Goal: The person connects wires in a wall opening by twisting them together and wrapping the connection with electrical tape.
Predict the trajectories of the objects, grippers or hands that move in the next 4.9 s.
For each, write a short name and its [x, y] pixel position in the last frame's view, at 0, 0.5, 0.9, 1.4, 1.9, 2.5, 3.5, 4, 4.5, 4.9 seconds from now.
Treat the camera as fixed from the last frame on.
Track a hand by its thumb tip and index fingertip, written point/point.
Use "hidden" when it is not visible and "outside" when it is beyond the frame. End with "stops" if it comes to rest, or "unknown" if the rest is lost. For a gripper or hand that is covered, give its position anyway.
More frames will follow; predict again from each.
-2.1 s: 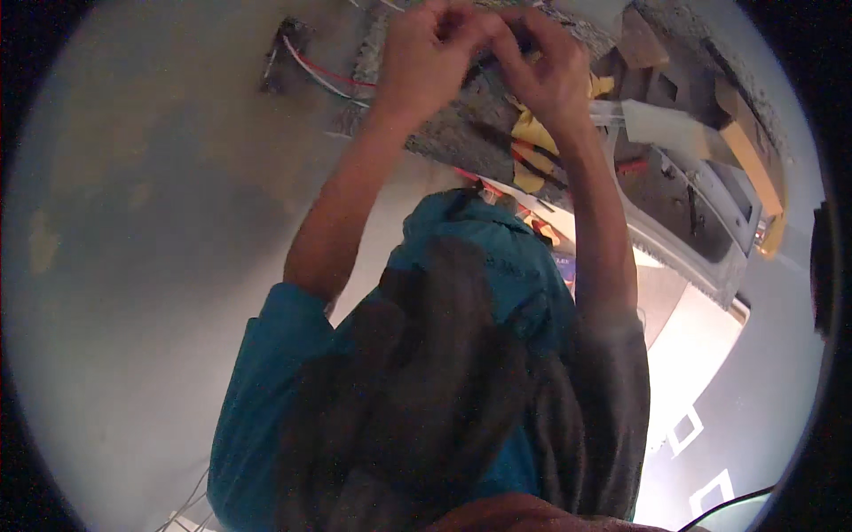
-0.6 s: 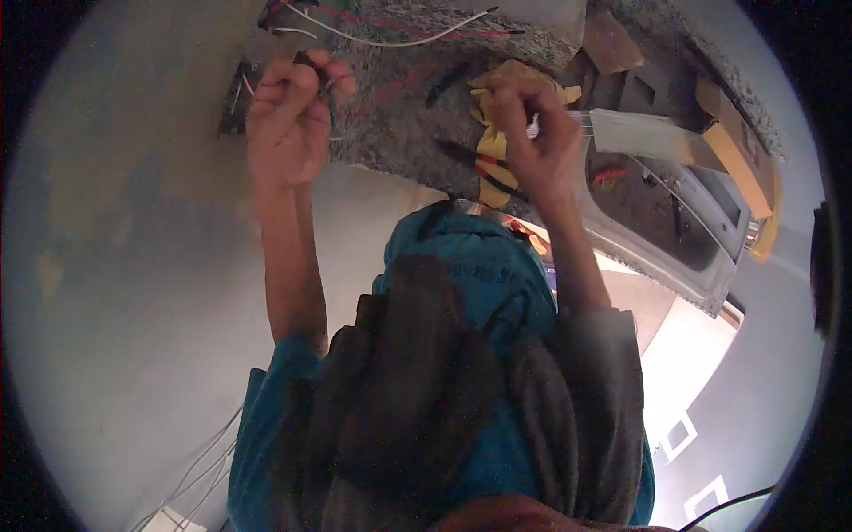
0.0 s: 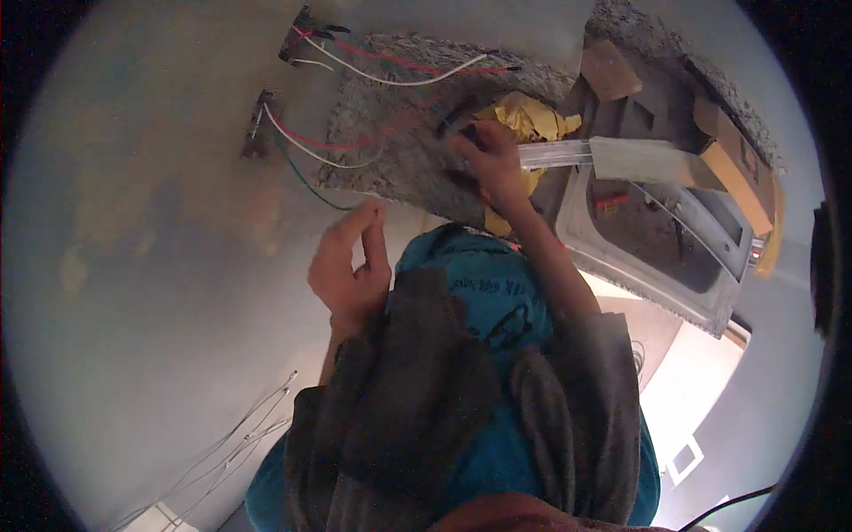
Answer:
black electrical tape roll: [470, 134] [514, 123] [523, 114] [528, 115] [532, 106] [539, 114] [506, 107] [509, 110] [511, 105] [513, 100]
green wire: [301, 177] [290, 207] [296, 203] [309, 170] stops
left hand: [378, 214]/[372, 208] [346, 269]/[340, 264] [305, 276]/[301, 273] [409, 224]/[417, 226] [495, 103]/[499, 87] [496, 94]/[501, 85] [494, 99]/[507, 90] [489, 99]/[500, 95] [491, 112]/[498, 108] [501, 109]/[506, 101]
right hand: [458, 143]/[465, 128] [491, 124]/[500, 112] [506, 112]/[517, 97] [508, 115]/[519, 96] [512, 108]/[523, 90] [532, 126]/[545, 103] [507, 122]/[544, 89] [511, 115]/[517, 93] [519, 118]/[517, 90] [526, 112]/[520, 82]

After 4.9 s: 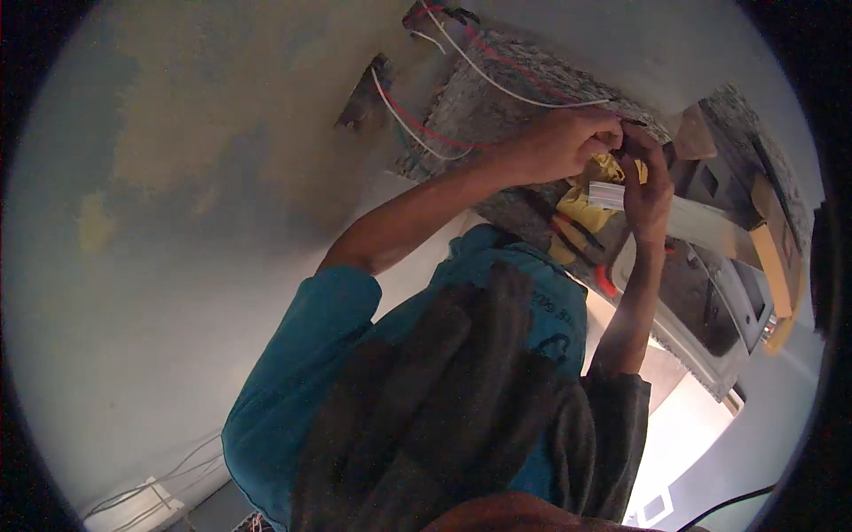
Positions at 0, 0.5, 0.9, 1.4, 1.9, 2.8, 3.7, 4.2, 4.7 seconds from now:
short white wire: [409, 129] [409, 129] [409, 129] [409, 129] [409, 129] [409, 129] [409, 129] [381, 86] [390, 97]
left hand: [609, 151]/[615, 144] [603, 140]/[613, 124] [626, 150]/[626, 142] [622, 148]/[625, 140] [629, 133]/[624, 124] [635, 117]/[631, 113] [547, 188]/[534, 144] [514, 153]/[475, 125] [526, 135]/[487, 115]
right hand: [625, 158]/[629, 128] [624, 176]/[640, 153] [625, 162]/[638, 140] [623, 159]/[632, 142] [628, 136]/[634, 121] [681, 155]/[688, 154] [562, 199]/[561, 168] [395, 170]/[381, 119] [399, 164]/[362, 127]

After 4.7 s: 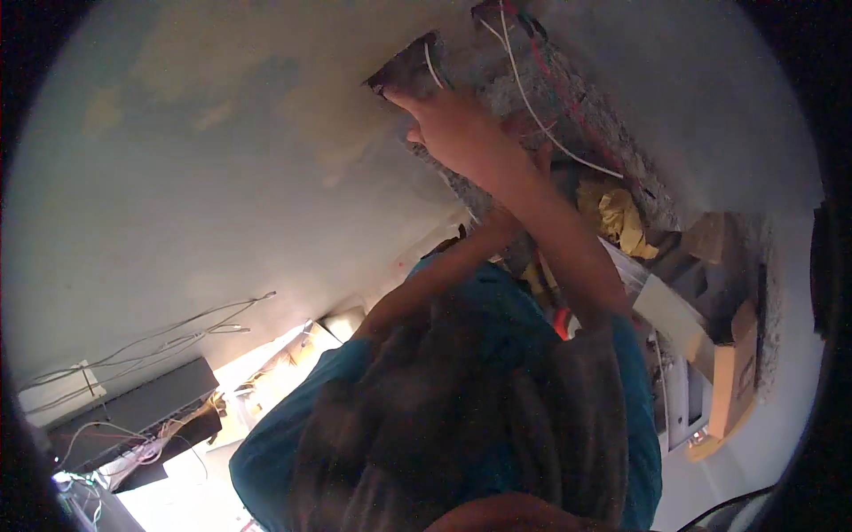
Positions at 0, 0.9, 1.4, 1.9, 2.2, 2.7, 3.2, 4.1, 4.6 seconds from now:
green wire: hidden hidden hidden hidden hidden [461, 99] [458, 93] [440, 109] [443, 112]
short white wire: [434, 72] [427, 68] [429, 69] [440, 96] [449, 99] [458, 108] [445, 83] [427, 112] [431, 115]
short red wire: hidden hidden hidden [450, 96] [467, 111] [474, 121] [450, 90] [449, 131] [451, 131]
left hand: [546, 163]/[519, 128] [550, 145]/[525, 121] [552, 147]/[530, 123] [551, 144]/[530, 121] [546, 146]/[527, 125] [532, 151]/[525, 130] [543, 145]/[534, 129] [524, 187]/[513, 158] [506, 170]/[511, 161]
right hand: [413, 138]/[393, 89] [397, 134]/[384, 76] [407, 134]/[397, 73] [418, 141]/[396, 84] [415, 148]/[408, 103] [459, 198]/[454, 185] [408, 136]/[414, 119] [491, 92]/[490, 64] [505, 78]/[499, 55]

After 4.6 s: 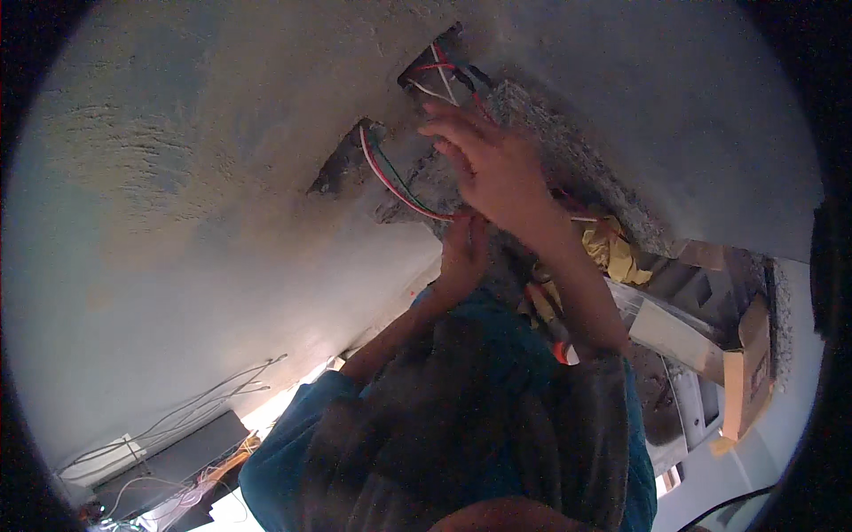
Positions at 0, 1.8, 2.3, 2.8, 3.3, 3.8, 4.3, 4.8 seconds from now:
long white wire: [449, 90] [449, 90] [449, 90] [449, 90] [449, 90] [486, 183] [528, 165] [575, 135]
long red wire: [534, 154] [534, 154] [534, 154] [534, 154] [534, 154] [534, 154] [534, 154] [491, 146]
short red wire: [410, 206] [451, 232] stops
left hand: [480, 220]/[484, 210] [515, 337]/[534, 308] [489, 128]/[484, 113] [482, 90]/[488, 86] [483, 110]/[482, 95] [463, 125]/[458, 109] [446, 96]/[465, 67] [431, 94]/[455, 73]
right hand: [452, 141]/[440, 120] [544, 320]/[515, 302] [521, 192]/[522, 166] [501, 99]/[507, 65] [501, 101]/[496, 63] [543, 267]/[540, 246] [577, 247]/[581, 233] [651, 201]/[664, 193]

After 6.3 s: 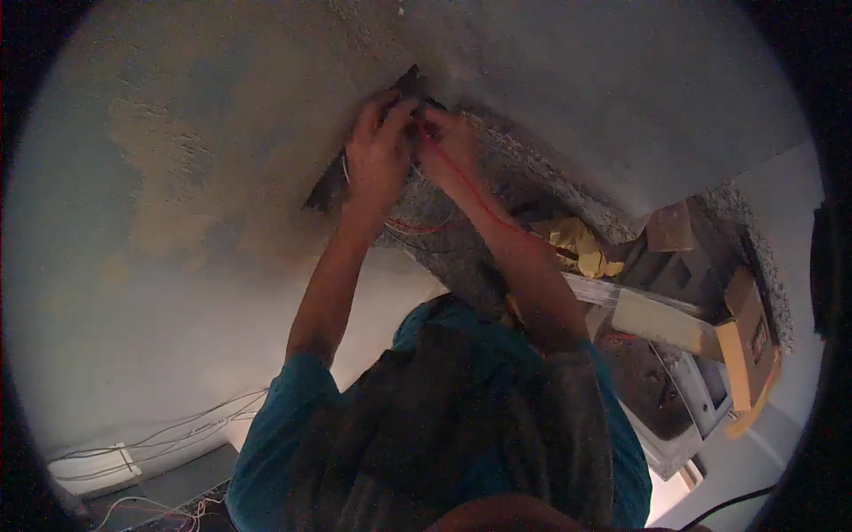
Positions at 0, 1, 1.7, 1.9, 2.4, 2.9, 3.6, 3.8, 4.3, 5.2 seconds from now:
long white wire: hidden hidden [389, 41] [319, 35] [316, 75] [317, 167] [320, 174] [296, 157] [489, 71] [446, 68]
long red wire: [469, 184] hidden [503, 159] [500, 165] hidden hidden hidden [495, 152] [535, 181] [535, 181]
left hand: [407, 127]/[418, 96] [406, 83]/[394, 77] [329, 20]/[325, 13] [227, 26]/[229, 21] [321, 109]/[329, 105] [325, 227]/[313, 222] [361, 122]/[362, 97] [357, 110]/[362, 100] [408, 112]/[400, 101] [408, 96]/[426, 91]
right hand: [416, 127]/[409, 116] [412, 116]/[423, 97] [424, 129]/[424, 112] [433, 132]/[433, 119] [449, 129]/[445, 118] [424, 102]/[431, 96] [414, 104]/[416, 99] [429, 99]/[428, 95] [421, 107]/[422, 90] [438, 74]/[441, 61]

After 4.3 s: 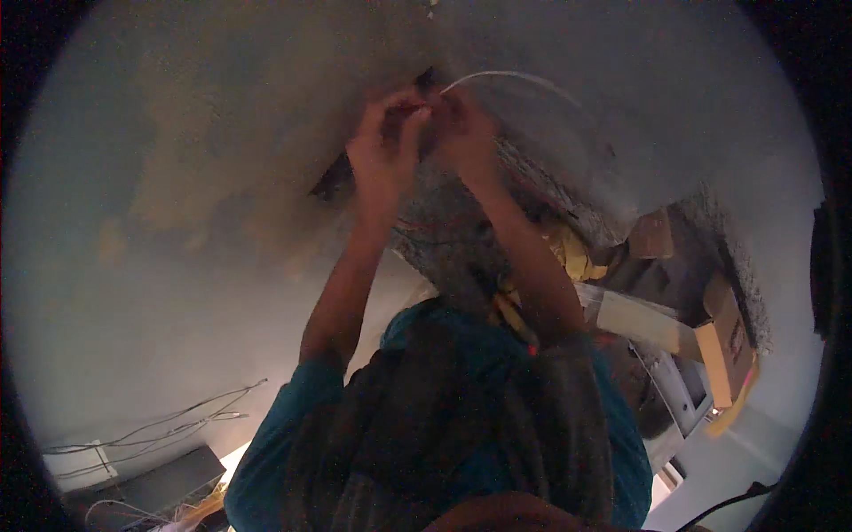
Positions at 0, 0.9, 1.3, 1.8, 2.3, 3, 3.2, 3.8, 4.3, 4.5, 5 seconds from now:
long white wire: [526, 77] [526, 58] [497, 38] [483, 58] [443, 54] [432, 59] [428, 92] [435, 76] [430, 137] [435, 134] [459, 154]
left hand: [424, 111]/[416, 101] [415, 99]/[432, 96] [420, 101]/[431, 99] [432, 120]/[424, 106] [438, 122]/[427, 107] [437, 121]/[432, 118] [437, 145]/[435, 141] [450, 129]/[442, 121] [452, 168]/[453, 162] [453, 165]/[453, 161] [432, 142]/[435, 139]
right hand: [428, 110]/[430, 94] [451, 80]/[455, 68] [451, 54]/[446, 47] [420, 91]/[429, 82] [443, 66]/[443, 60] [419, 73]/[427, 66] [413, 81]/[426, 79] [428, 83]/[437, 79] [423, 115]/[429, 96] [422, 95]/[430, 81] [421, 105]/[426, 89]

